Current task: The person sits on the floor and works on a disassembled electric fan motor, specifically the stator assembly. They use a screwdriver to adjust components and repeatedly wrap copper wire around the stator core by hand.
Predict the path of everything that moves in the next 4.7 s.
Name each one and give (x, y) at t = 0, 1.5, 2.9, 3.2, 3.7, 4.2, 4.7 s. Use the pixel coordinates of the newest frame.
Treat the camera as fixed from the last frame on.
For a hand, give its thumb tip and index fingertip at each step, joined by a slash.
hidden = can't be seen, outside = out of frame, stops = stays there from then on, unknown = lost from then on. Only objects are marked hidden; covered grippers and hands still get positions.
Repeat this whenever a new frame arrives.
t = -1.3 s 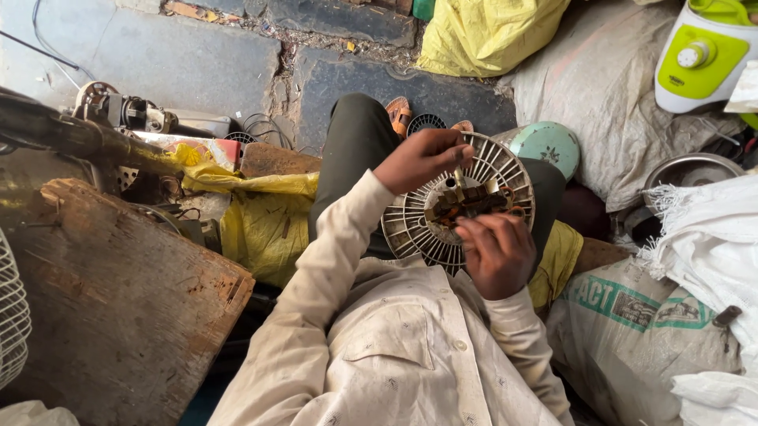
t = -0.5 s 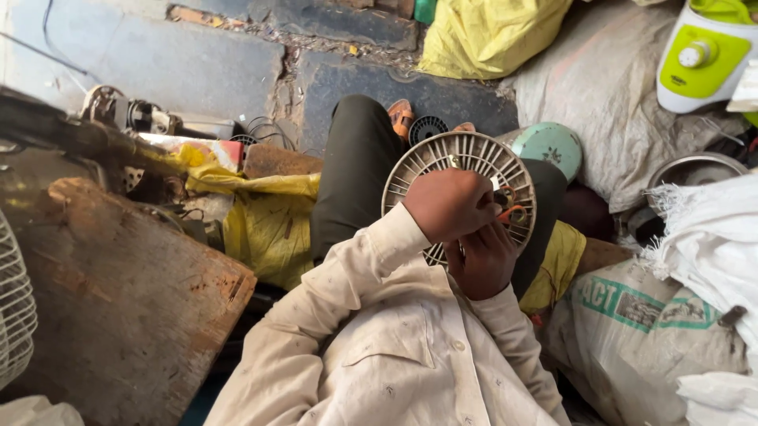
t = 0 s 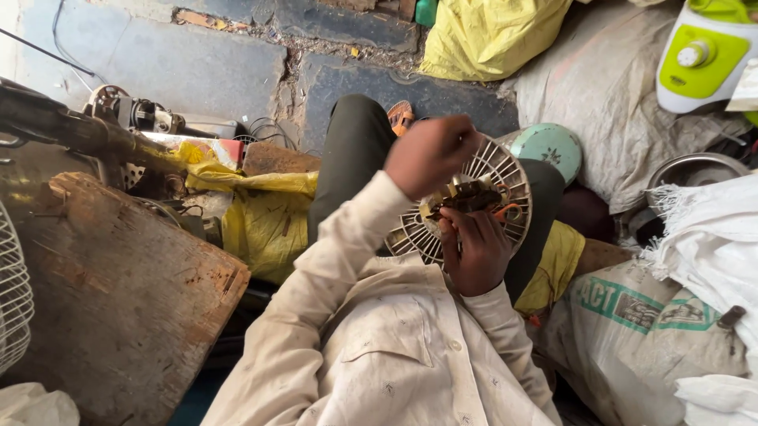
thin copper wire: hidden hidden hidden hidden hidden (430, 154) (444, 139)
left hand: (479, 139)/(469, 142) (516, 133)/(499, 135) (475, 175)/(477, 174) (496, 183)/(474, 184) (505, 150)/(499, 151) (417, 130)/(422, 138) (442, 95)/(440, 100)
right hand: (444, 220)/(446, 212) (521, 132)/(511, 141) (473, 222)/(479, 221) (480, 224)/(484, 220) (467, 218)/(470, 210) (444, 218)/(448, 210) (455, 215)/(459, 212)

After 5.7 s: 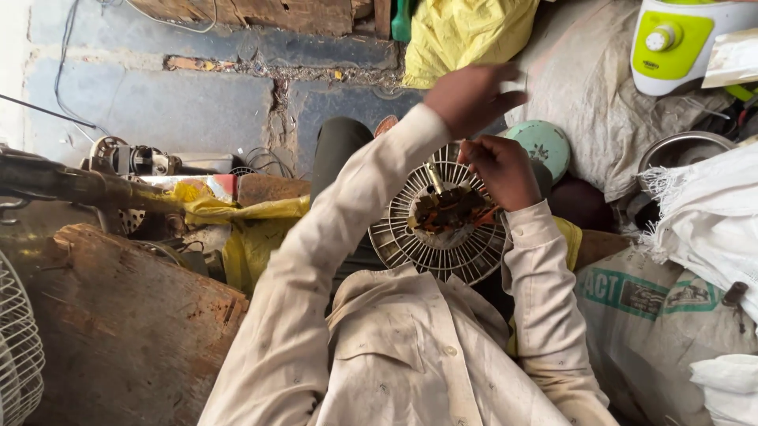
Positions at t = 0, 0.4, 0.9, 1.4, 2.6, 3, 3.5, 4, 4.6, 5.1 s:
thin copper wire: (487, 146) (471, 157) (471, 182) (476, 219) hidden (435, 180) (427, 164) (438, 156) (494, 106) (505, 115)
left hand: (524, 98)/(520, 79) (457, 183)/(447, 177) (459, 181)/(453, 183) (459, 185)/(452, 181) (503, 191)/(496, 186) (413, 146)/(421, 148) (411, 125)/(404, 135) (434, 107)/(427, 111) (507, 30)/(498, 27) (534, 75)/(524, 70)
right hand: (463, 144)/(463, 157) (482, 132)/(473, 149) (487, 169)/(488, 173) (481, 233)/(480, 234) (452, 247)/(451, 239) (443, 240)/(441, 227) (446, 241)/(448, 224) (442, 243)/(445, 220) (481, 161)/(483, 162) (486, 155)/(475, 164)

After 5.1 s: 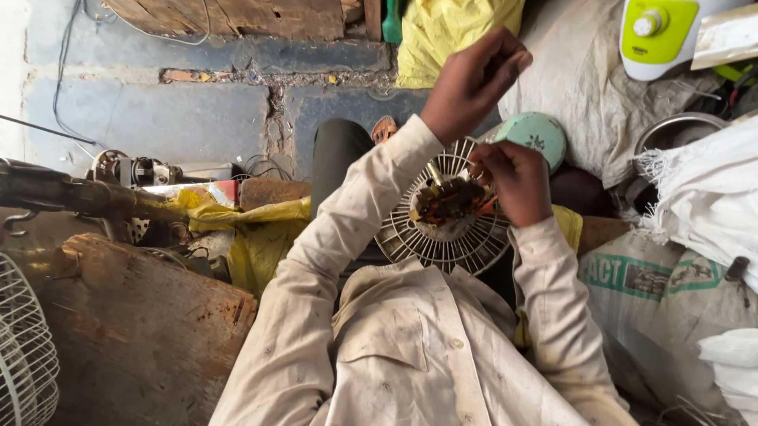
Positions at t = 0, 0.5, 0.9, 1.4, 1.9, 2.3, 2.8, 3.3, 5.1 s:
fan motor stator on round white ribbed base: (448, 201) (447, 201) (447, 209) (453, 222) (486, 243) (488, 246) (475, 231) (464, 216) (439, 196)
thin copper wire: (500, 106) (494, 107) (466, 121) (454, 116) (443, 112) (446, 107) (433, 111) (411, 136) hidden
left hand: (526, 64)/(515, 61) (482, 49)/(496, 35) (460, 3)/(464, 21) (399, 58)/(400, 67) (415, 39)/(421, 42) (420, 31)/(429, 28) (379, 25)/(387, 18) (351, 69)/(354, 77) outside
right hand: (483, 147)/(473, 157) (488, 167)/(483, 173) (480, 193)/(479, 195) (477, 224)/(478, 223) (520, 240)/(525, 244) (524, 244)/(530, 247) (507, 233)/(512, 234) (494, 217)/(497, 219) (453, 192)/(457, 191)

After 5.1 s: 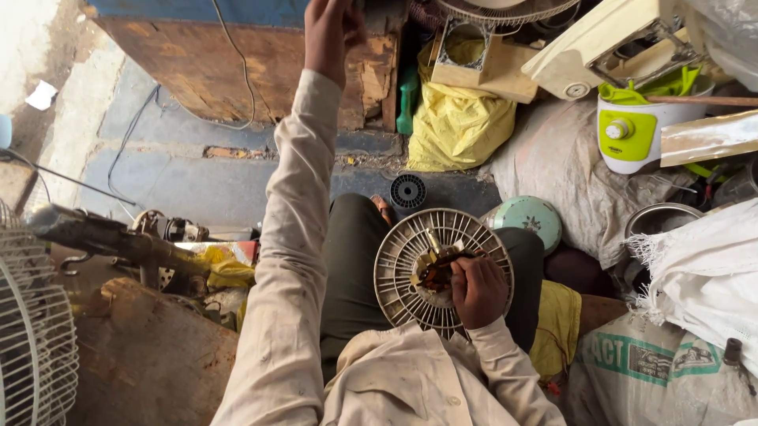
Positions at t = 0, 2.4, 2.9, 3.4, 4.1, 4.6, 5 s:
right hand: (455, 264)/(459, 264) (439, 303)/(438, 278) (429, 306)/(435, 283) (438, 309)/(442, 281) (443, 297)/(458, 273) (452, 288)/(459, 270) (456, 279)/(460, 262)

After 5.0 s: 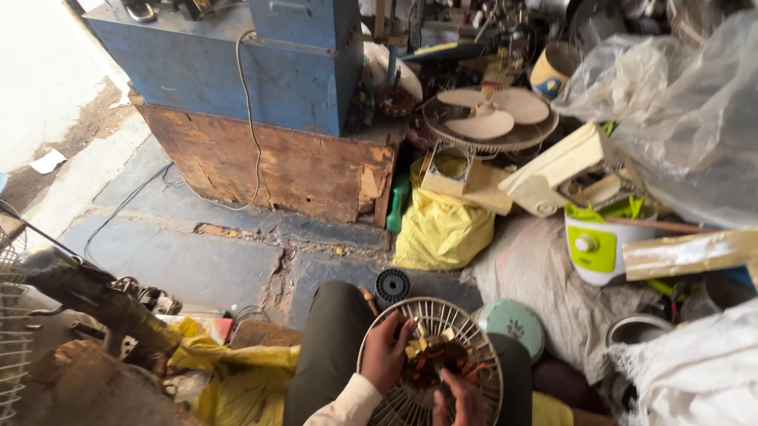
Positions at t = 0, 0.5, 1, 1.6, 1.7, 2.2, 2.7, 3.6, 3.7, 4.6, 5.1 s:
fan motor stator on round white ribbed base: (434, 361) (425, 349) (427, 359) (437, 356) (438, 359) (441, 360) (447, 354) (433, 351) (430, 352) (433, 372) (431, 383)
thin copper wire: hidden hidden hidden hidden hidden hidden hidden hidden hidden (435, 316) (449, 361)
left hand: (412, 323)/(408, 327) (403, 321)/(401, 328) (407, 329)/(404, 335) (417, 327)/(413, 333) (418, 328)/(414, 333) (424, 330)/(420, 333) (431, 324)/(425, 330) (416, 318)/(412, 323) (415, 316)/(412, 318) (433, 318)/(432, 310) (437, 357)/(434, 359)
right hand: (439, 387)/(443, 367) (415, 356)/(414, 336) (417, 369)/(416, 349) (427, 367)/(425, 344) (431, 369)/(428, 346) (446, 380)/(457, 355) (449, 372)/(453, 352) (443, 358)/(446, 351) (448, 367)/(450, 361) (445, 307)/(441, 312) (465, 361)/(463, 365)

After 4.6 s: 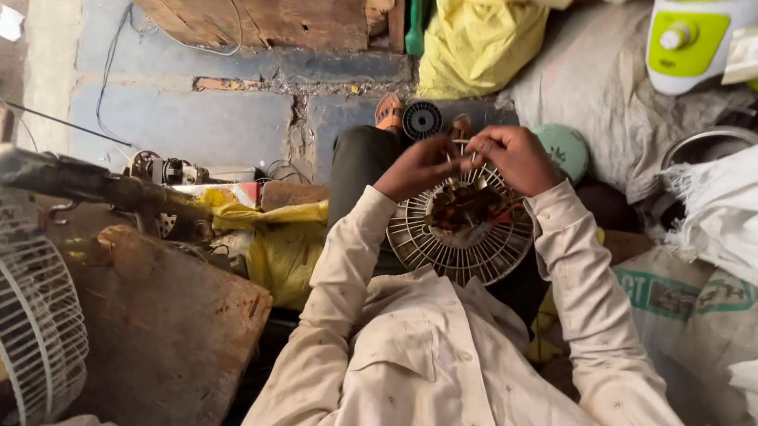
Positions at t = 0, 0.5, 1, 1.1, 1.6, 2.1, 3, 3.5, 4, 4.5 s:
thin copper wire: (464, 154) (479, 198) (477, 228) (478, 225) (451, 179) (487, 147) (472, 225) (455, 176) (499, 140) (479, 187)
left hand: (462, 157)/(462, 147) (466, 194)/(464, 196) (470, 232)/(461, 227) (470, 227)/(466, 221) (445, 150)/(434, 148) (493, 139)/(476, 118) (447, 193)/(463, 216) (443, 157)/(439, 157) (525, 110)/(522, 108) (467, 189)/(462, 194)
right hand: (476, 142)/(471, 148) (495, 198)/(493, 201) (471, 231)/(484, 236) (466, 233)/(483, 238) (464, 237)/(468, 220) (481, 148)/(478, 151) (471, 238)/(478, 235) (455, 228)/(466, 226) (480, 162)/(486, 166) (495, 176)/(492, 180)

